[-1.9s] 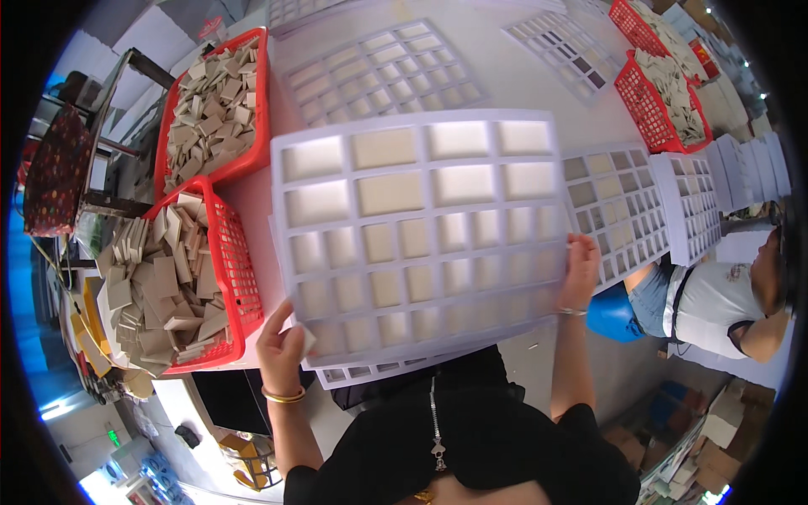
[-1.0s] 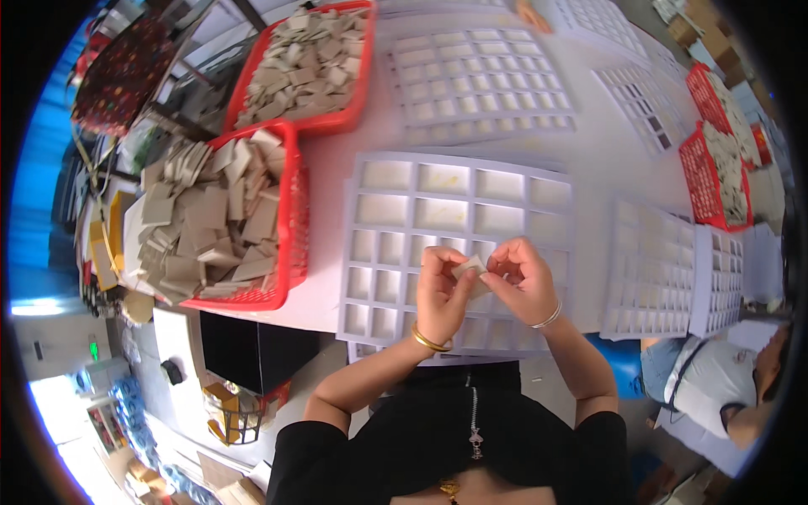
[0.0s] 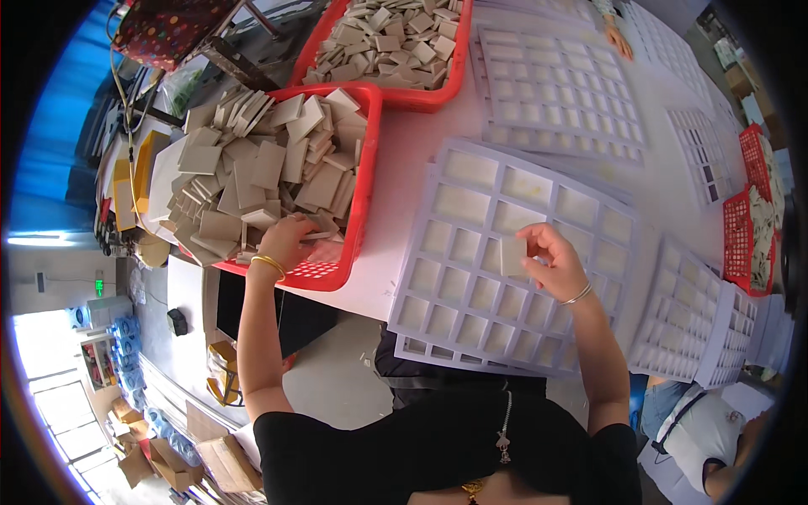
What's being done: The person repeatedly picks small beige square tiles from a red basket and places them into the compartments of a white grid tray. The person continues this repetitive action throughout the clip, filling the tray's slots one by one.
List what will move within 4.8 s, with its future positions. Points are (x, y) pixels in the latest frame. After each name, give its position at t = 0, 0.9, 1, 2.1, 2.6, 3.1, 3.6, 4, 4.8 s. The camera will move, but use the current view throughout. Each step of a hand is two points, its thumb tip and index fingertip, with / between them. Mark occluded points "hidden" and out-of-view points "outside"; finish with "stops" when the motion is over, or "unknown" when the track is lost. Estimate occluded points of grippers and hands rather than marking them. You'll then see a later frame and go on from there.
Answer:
small beige tile: (513, 256) (491, 256) (492, 256) stops
large beige rectangular tile: hidden (345, 174) (343, 172) (525, 219) stops
large beige rectangular tile: hidden (347, 168) (347, 167) (596, 190) (570, 188) (529, 186) (522, 183) (529, 186) (529, 186)
left hand: (316, 252)/(316, 229) (327, 193)/(318, 171) (333, 186)/(325, 166) (497, 208)/(488, 198) (494, 224)/(491, 211) (486, 233)/(491, 230) (484, 235)/(485, 233) (402, 77)/(406, 56) (394, 36)/(382, 32)
right hand: (524, 259)/(519, 242) (500, 255)/(498, 246) (497, 255)/(497, 241) (600, 204)/(609, 194) (576, 197)/(583, 187) (539, 185)/(540, 181) (521, 201)/(518, 189) (503, 212)/(510, 194) (513, 211)/(510, 194)

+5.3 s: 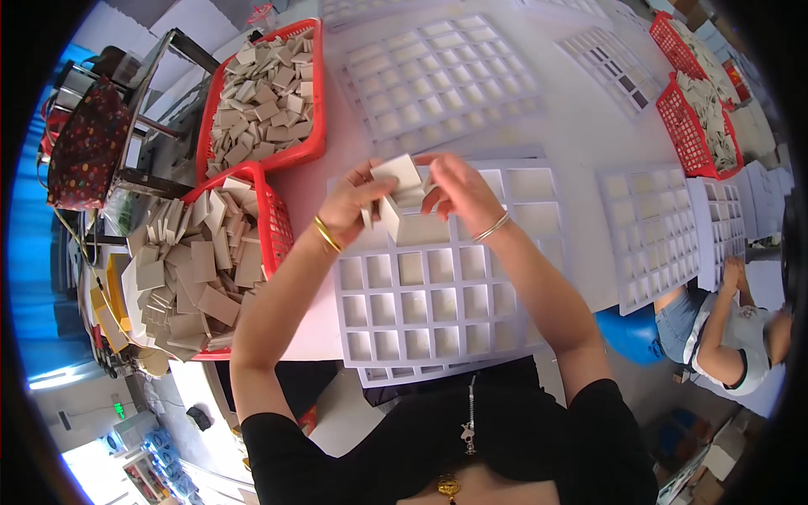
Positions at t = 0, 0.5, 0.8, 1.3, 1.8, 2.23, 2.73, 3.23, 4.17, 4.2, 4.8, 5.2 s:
white grid tray: (449, 259) (449, 259) (449, 259) (449, 259) (449, 259) (449, 259) (449, 259) (448, 261) (644, 224) (650, 223) (633, 245) (633, 245)
handful of small beige tiles: (389, 202) (374, 264) (379, 293) (419, 313) (416, 307) (415, 303) (416, 304) (415, 304) hidden hidden hidden hidden
small beige tile: hidden (370, 243) (372, 274) (407, 278) (452, 296) (447, 301) (446, 303) (445, 302) hidden hidden hidden hidden
small beige tile: hidden hidden hidden hidden hidden hidden hidden hidden hidden hidden (419, 285) (422, 265)
left hand: (391, 181)/(393, 169) (370, 253)/(365, 246) (371, 283)/(362, 277) (408, 286)/(398, 280) (427, 289)/(434, 279) (408, 285)/(416, 270) (402, 321)/(415, 310) (344, 310)/(333, 290) (552, 286)/(557, 253) (567, 283)/(573, 251) (423, 274)/(401, 245) (254, 269)/(236, 253)
right hand: (423, 174)/(417, 170) (453, 254)/(448, 240) (450, 258)/(448, 249) (416, 283)/(414, 263) (452, 295)/(453, 285) (452, 300)/(451, 291) (457, 314)/(451, 306) (547, 270)/(560, 245) (723, 238)/(727, 234) (730, 236)/(736, 231) (433, 308)/(426, 291) (432, 270)/(425, 256)

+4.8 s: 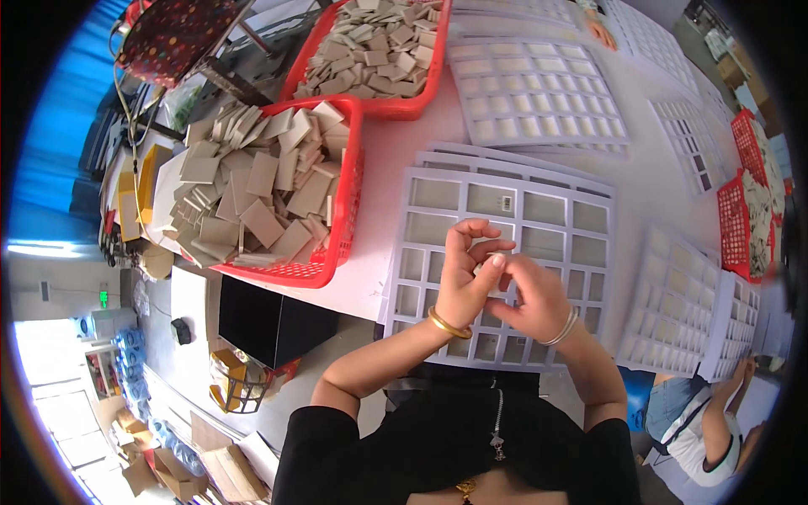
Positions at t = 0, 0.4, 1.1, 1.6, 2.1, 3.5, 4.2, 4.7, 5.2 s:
small beige tile: (490, 268) (490, 252) (440, 268) (441, 268) (440, 268) hidden hidden hidden (440, 269)
large beige rectangular tile: hidden hidden hidden hidden (328, 163) (496, 237) (491, 239) (483, 235) (484, 234)
large beige rectangular tile: hidden hidden hidden hidden hidden (572, 204) (491, 200) stops
left hand: (499, 258)/(485, 225) (325, 197)/(313, 175) (304, 214)/(296, 197) (319, 217)/(299, 188) (312, 176)/(317, 154) (485, 256)/(491, 219) (477, 286)/(489, 243) (468, 266)/(480, 251) (361, 81)/(371, 57)
right hand: (492, 294)/(495, 275) (498, 260)/(497, 244) (451, 267)/(449, 256) (452, 273)/(450, 267) (448, 277)/(452, 275) (583, 218)/(589, 204) (506, 193)/(505, 190) (490, 222)/(483, 213) (487, 230)/(478, 213)

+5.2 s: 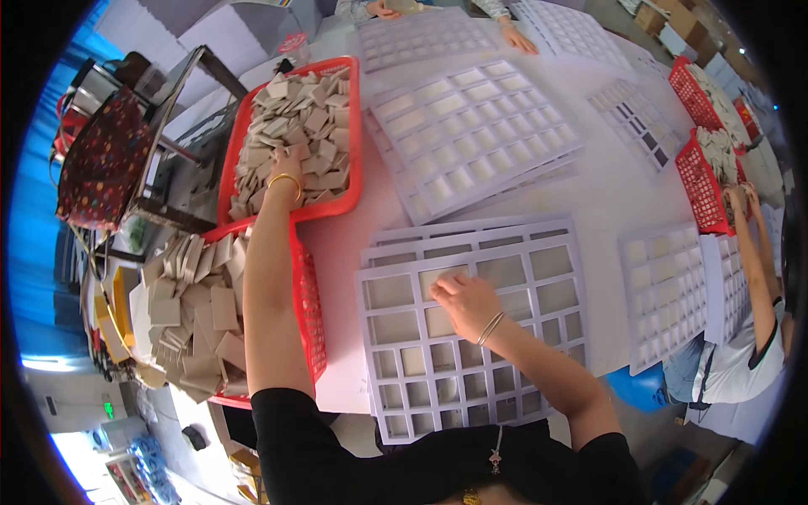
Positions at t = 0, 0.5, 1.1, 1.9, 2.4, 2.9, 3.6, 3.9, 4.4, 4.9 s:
small beige tile: (413, 361) (413, 361) (413, 361) (413, 361) (413, 361) (413, 361) (415, 359) (413, 358) (479, 345) (472, 350)
handful of small beige tiles: hidden hidden (298, 152) (429, 307) hidden hidden hidden hidden (393, 393) (414, 395)
left hand: (292, 176)/(296, 147) (294, 163)/(295, 151) (299, 152)/(305, 137) (416, 273)/(423, 269) (384, 397)/(384, 390) (409, 399)/(414, 365) (410, 396)/(418, 369) (408, 393)/(406, 375) (399, 396)/(390, 385) (400, 378)/(398, 376)
right hand: (451, 306)/(437, 292) (453, 304)/(439, 295) (453, 299)/(437, 292) (428, 280)/(430, 268) (454, 352)/(453, 339) (455, 349)/(450, 343) (430, 348)/(421, 344) (424, 347)/(424, 343) (495, 334)/(497, 328) (482, 344)/(481, 338)

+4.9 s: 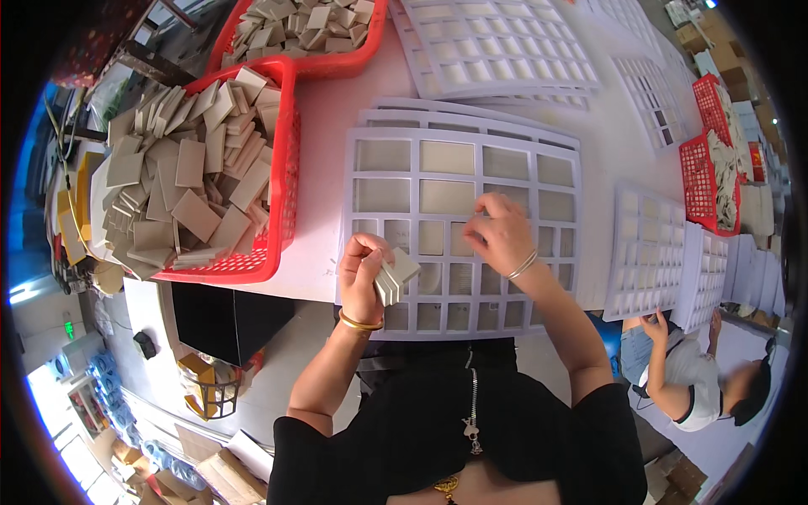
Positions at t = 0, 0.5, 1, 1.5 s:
handful of small beige tiles: (394, 276) (421, 286) (434, 283) (417, 279)
left hand: (380, 255)/(379, 251) (416, 260)/(414, 255) (428, 259)/(421, 254) (407, 274)/(408, 264)
right hand: (472, 237)/(472, 228) (462, 275)/(445, 246) (463, 285)/(445, 261) (471, 280)/(472, 273)

